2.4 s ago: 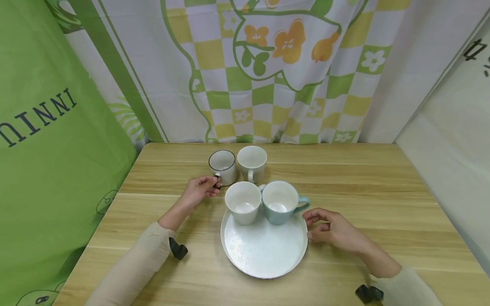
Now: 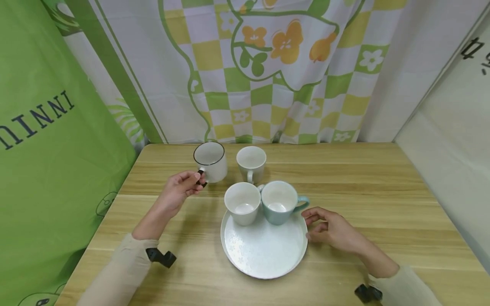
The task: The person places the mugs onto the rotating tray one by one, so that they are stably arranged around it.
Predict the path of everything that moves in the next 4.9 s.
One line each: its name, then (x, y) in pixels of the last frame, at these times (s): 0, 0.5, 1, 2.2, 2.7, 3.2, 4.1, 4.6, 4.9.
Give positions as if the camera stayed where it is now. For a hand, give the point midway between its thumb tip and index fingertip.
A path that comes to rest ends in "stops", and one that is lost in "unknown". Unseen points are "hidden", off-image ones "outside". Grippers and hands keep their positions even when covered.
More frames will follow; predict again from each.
white mug with black rim and handle: (211, 162) (215, 161) (221, 164) (258, 197) (272, 212) (283, 227) (287, 238) stops
left hand: (206, 176) (207, 178) (212, 182) (239, 219) (250, 235) (259, 248) (266, 258) (270, 261) (271, 261)

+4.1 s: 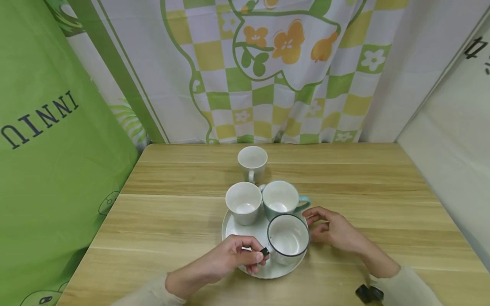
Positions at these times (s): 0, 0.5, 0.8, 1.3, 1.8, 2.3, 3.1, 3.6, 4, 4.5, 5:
left hand: (267, 257) (270, 261) (271, 261) (274, 260) (276, 262) (279, 264) (277, 265) (268, 261) (260, 254) (254, 243) (250, 228)

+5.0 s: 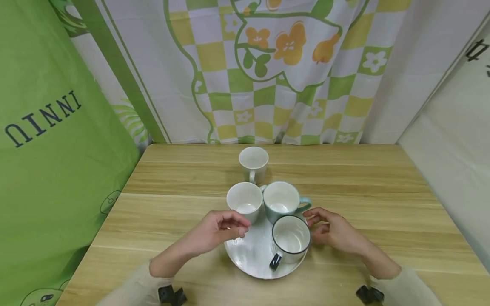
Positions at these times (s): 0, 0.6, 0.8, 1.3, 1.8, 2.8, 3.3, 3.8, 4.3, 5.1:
left hand: (251, 228) (244, 207) (243, 202) (240, 189) (235, 177) (243, 176) (248, 177) (252, 178) (253, 178) (244, 177)

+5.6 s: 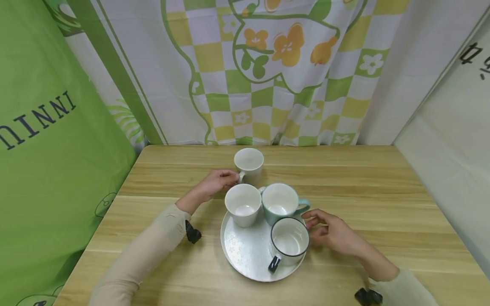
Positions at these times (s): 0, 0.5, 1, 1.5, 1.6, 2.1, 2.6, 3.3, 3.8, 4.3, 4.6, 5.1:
plain white mug: (249, 166) (249, 165) (249, 165) (248, 165) (249, 165) (248, 165) (246, 163) (236, 156) (226, 153) (222, 158) (223, 166) (234, 186)
left hand: (243, 178) (247, 177) (245, 177) (245, 176) (245, 176) (243, 177) (241, 176) (229, 170) (221, 169) (214, 177) (212, 188) (213, 211)

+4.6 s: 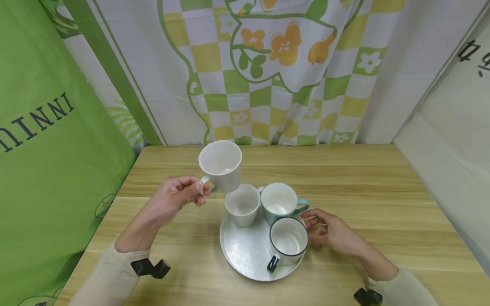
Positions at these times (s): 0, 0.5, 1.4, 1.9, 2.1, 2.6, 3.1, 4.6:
plain white mug: (221, 166) (232, 186) (239, 216) (241, 229) (242, 232) (246, 240) stops
left hand: (210, 188) (211, 211) (213, 239) (213, 252) (215, 255) (220, 260) (223, 259) (223, 247)

